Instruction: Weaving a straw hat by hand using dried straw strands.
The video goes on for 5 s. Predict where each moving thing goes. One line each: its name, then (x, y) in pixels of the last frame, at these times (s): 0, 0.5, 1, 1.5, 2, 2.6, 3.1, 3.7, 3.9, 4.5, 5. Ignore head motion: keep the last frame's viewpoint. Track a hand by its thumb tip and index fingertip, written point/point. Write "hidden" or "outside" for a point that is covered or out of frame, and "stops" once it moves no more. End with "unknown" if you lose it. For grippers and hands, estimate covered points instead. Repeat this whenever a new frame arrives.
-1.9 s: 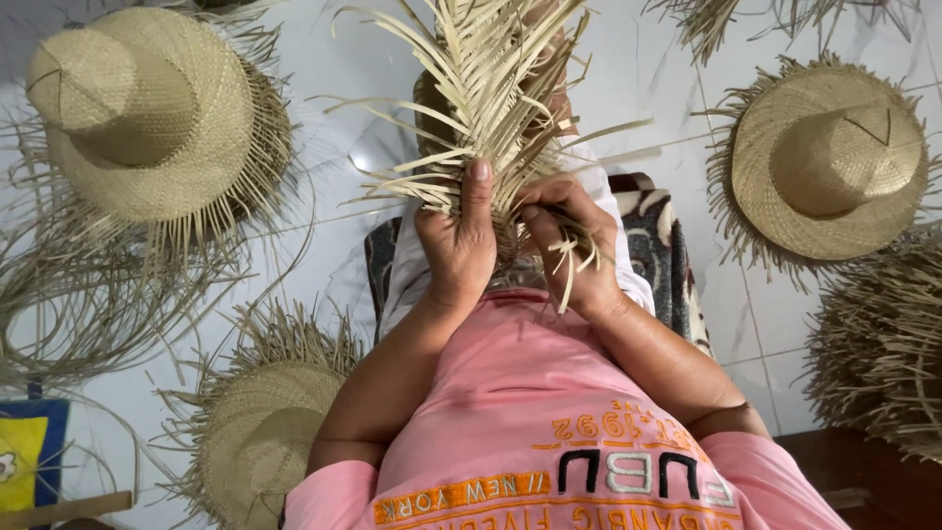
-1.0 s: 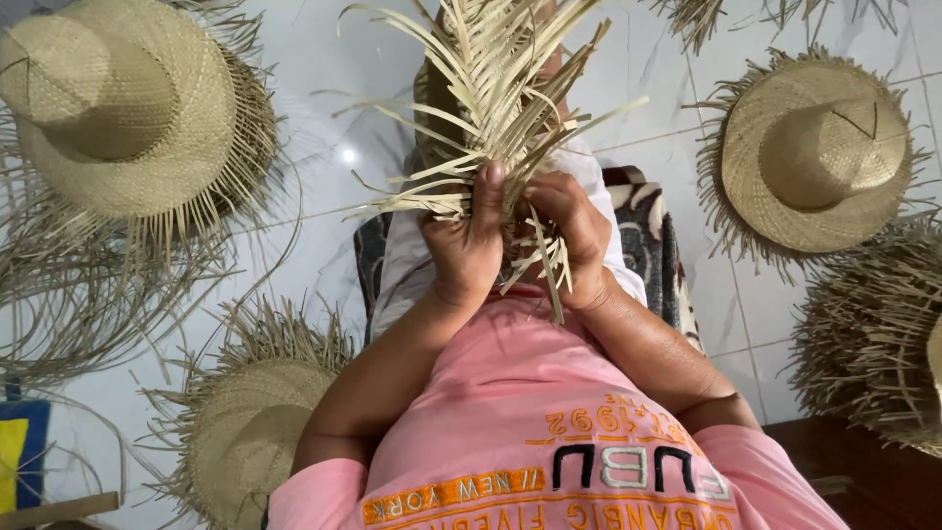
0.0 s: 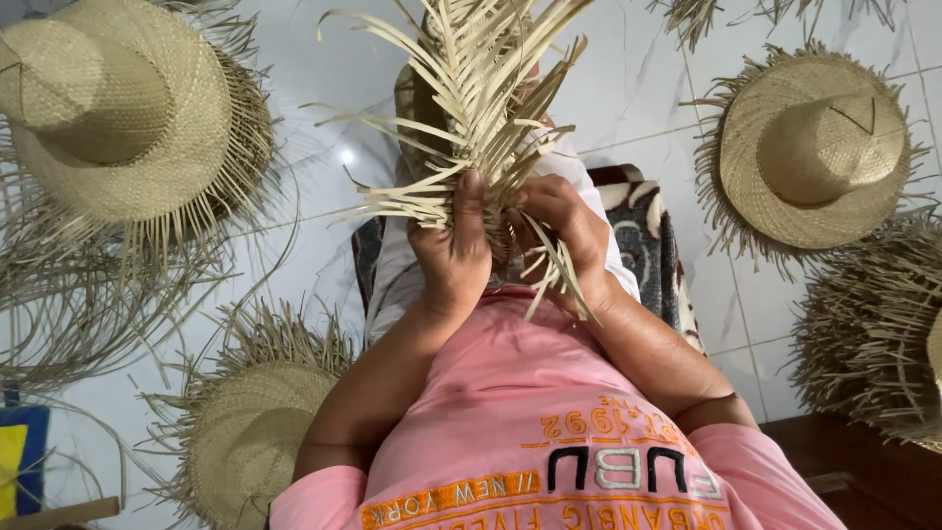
partly woven straw hat: (480, 121) (481, 122) (483, 122) (482, 122) (487, 123) (487, 122) (491, 122) (487, 123) (487, 122) (502, 120) (500, 120)
left hand: (478, 182)/(474, 164) (475, 191)/(461, 163) (438, 248)/(447, 199) (519, 204)/(505, 189) (484, 205)/(495, 222) (499, 208)/(490, 194) (506, 212)/(503, 189) (505, 194)/(502, 190) (492, 188)/(505, 213) (508, 209)/(505, 189) (505, 199)/(508, 183)
right hand: (511, 218)/(517, 205) (519, 204)/(520, 198) (516, 221)/(517, 212) (517, 211)/(525, 205) (535, 189)/(540, 185) (522, 205)/(526, 200) (525, 211)/(534, 211) (524, 199)/(523, 203) (521, 203)/(518, 204) (530, 214)/(536, 208) (530, 208)/(534, 203)

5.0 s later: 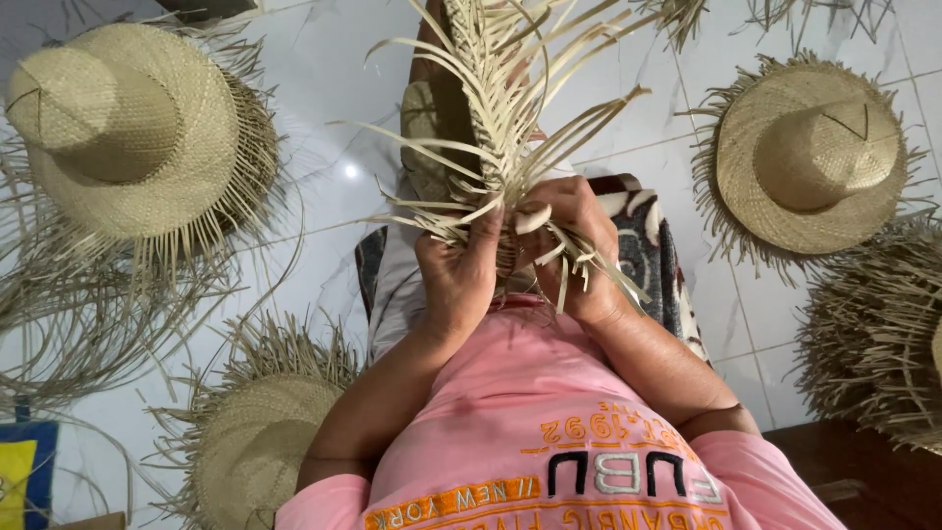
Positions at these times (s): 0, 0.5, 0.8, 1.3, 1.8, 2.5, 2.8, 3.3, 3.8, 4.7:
left hand: (500, 208)/(503, 192) (511, 219)/(509, 205) (518, 223)/(509, 204) (516, 215)/(499, 190) (495, 201)/(498, 212) (498, 214)/(500, 222) (504, 219)/(476, 198) (477, 211)/(486, 233) (553, 245)/(531, 218) (503, 221)/(505, 214)
right hand: (523, 216)/(527, 211) (529, 213)/(532, 217) (539, 205)/(542, 207) (518, 213)/(522, 214) (515, 239)/(515, 231) (526, 212)/(532, 202) (522, 226)/(520, 221) (512, 236)/(522, 227) (541, 220)/(532, 202) (538, 205)/(534, 196)

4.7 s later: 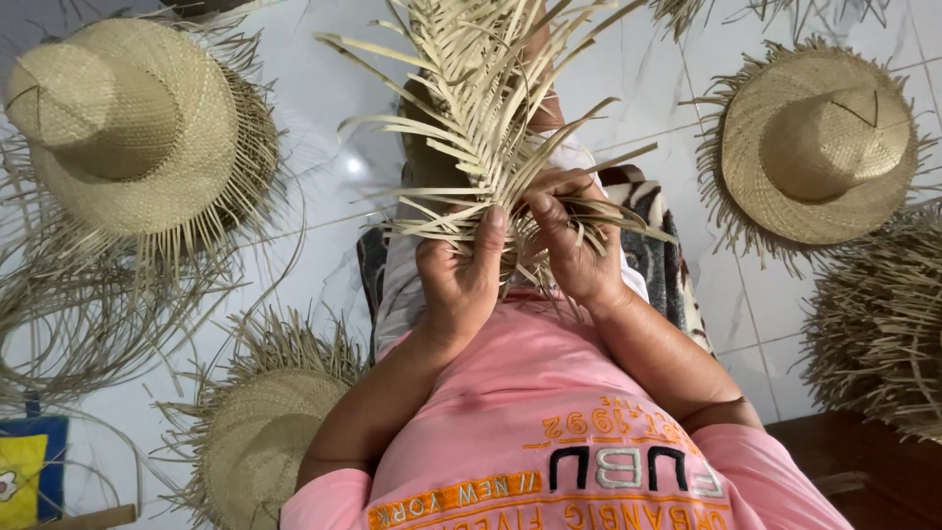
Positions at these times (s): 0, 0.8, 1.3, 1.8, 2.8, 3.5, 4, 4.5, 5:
left hand: (500, 214)/(502, 208) (531, 226)/(519, 221) (484, 204)/(488, 209) (492, 211)/(494, 205) (500, 216)/(488, 199) (492, 204)/(492, 196) (505, 212)/(506, 205) (493, 207)/(498, 209) (523, 228)/(513, 216)
right hand: (536, 198)/(532, 189) (538, 204)/(543, 197) (530, 211)/(527, 205) (515, 231)/(515, 220) (524, 225)/(518, 226) (510, 232)/(513, 224) (536, 212)/(538, 203) (518, 235)/(523, 224) (534, 212)/(538, 207)

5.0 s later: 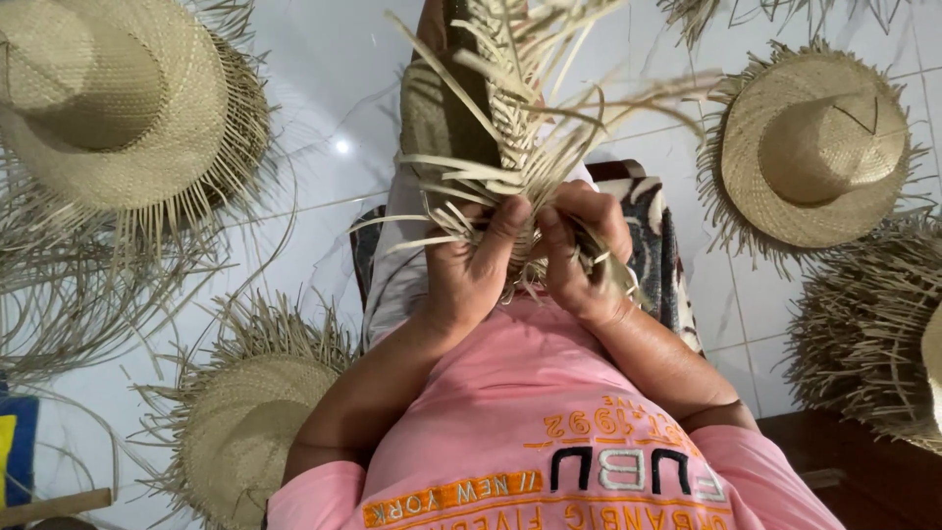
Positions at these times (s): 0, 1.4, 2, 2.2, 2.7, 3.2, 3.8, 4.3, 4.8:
partly woven straw hat: (500, 118) (492, 119) (498, 112) (488, 108) (489, 105) (479, 112) (483, 118) (481, 114) (485, 109)
left hand: (535, 219)/(525, 206) (539, 219)/(494, 177) (494, 196)/(505, 201) (529, 222)/(495, 203) (536, 203)/(504, 202) (498, 198)/(497, 191) (499, 193)/(500, 190) (501, 197)/(496, 175) (493, 190)/(498, 191)
right hand: (547, 203)/(551, 198) (534, 198)/(538, 193) (515, 216)/(524, 214) (513, 214)/(521, 214) (523, 211)/(527, 212) (512, 238)/(516, 222) (518, 229)/(524, 222) (537, 199)/(543, 196) (507, 229)/(516, 213)

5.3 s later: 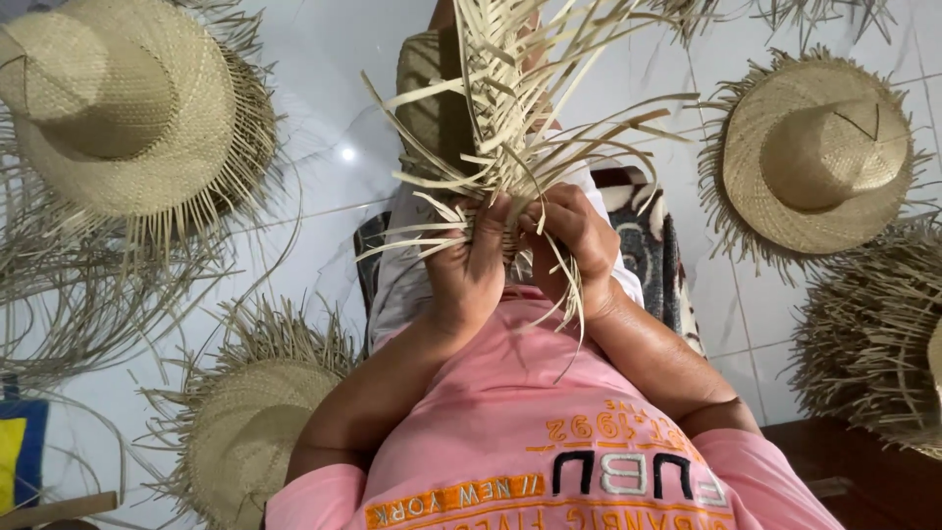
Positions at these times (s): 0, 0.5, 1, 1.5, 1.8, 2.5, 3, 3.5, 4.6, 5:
left hand: (506, 201)/(513, 211) (493, 191)/(499, 211) (494, 195)/(502, 215) (502, 203)/(514, 210) (501, 209)/(501, 191) (494, 181)/(495, 170) (490, 202)/(499, 192) (490, 186)/(470, 162) (484, 195)/(484, 176) (487, 188)/(488, 177)
right hand: (519, 220)/(525, 212) (528, 203)/(527, 198) (504, 227)/(511, 218) (518, 210)/(527, 204) (540, 188)/(548, 182) (507, 222)/(512, 214) (520, 211)/(529, 202) (521, 209)/(518, 207) (518, 196)/(520, 194) (499, 227)/(506, 210)

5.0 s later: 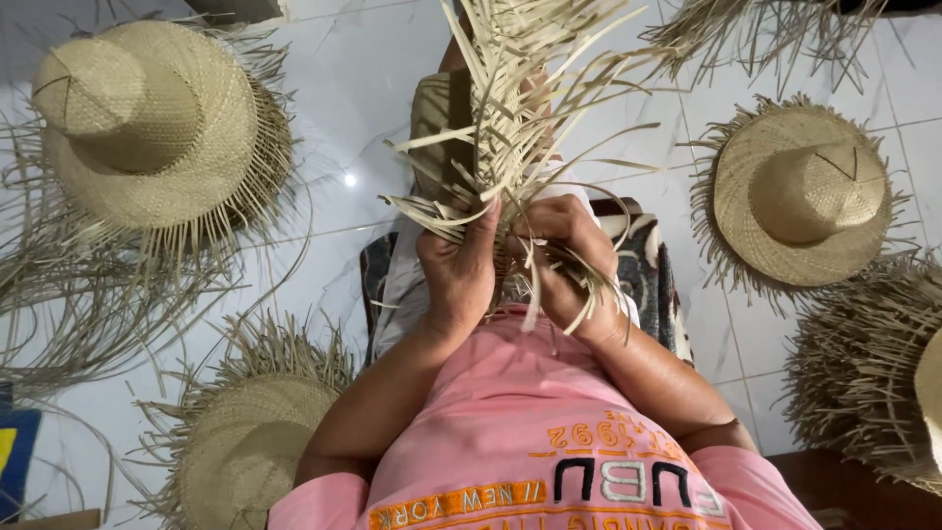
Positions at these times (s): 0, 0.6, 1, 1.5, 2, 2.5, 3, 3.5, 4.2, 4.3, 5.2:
partly woven straw hat: (495, 138) (505, 135) (491, 130) (497, 136) (502, 138) (502, 137) (505, 137) (504, 136) (510, 139) stops
left hand: (500, 206)/(500, 195) (521, 221)/(517, 207) (490, 202)/(488, 197) (481, 204)/(490, 205) (496, 203)/(490, 181) (488, 187)/(499, 216) (509, 200)/(513, 202) (497, 200)/(505, 213) (525, 208)/(526, 224) (517, 210)/(521, 228) (513, 219)/(511, 203)
right hand: (509, 243)/(517, 227) (543, 220)/(552, 213) (526, 231)/(529, 226) (512, 241)/(517, 232) (526, 219)/(537, 209) (514, 240)/(518, 231) (525, 221)/(533, 225) (528, 226)/(522, 219) (544, 214)/(551, 211) (547, 213)/(548, 206) (523, 242)/(527, 233)

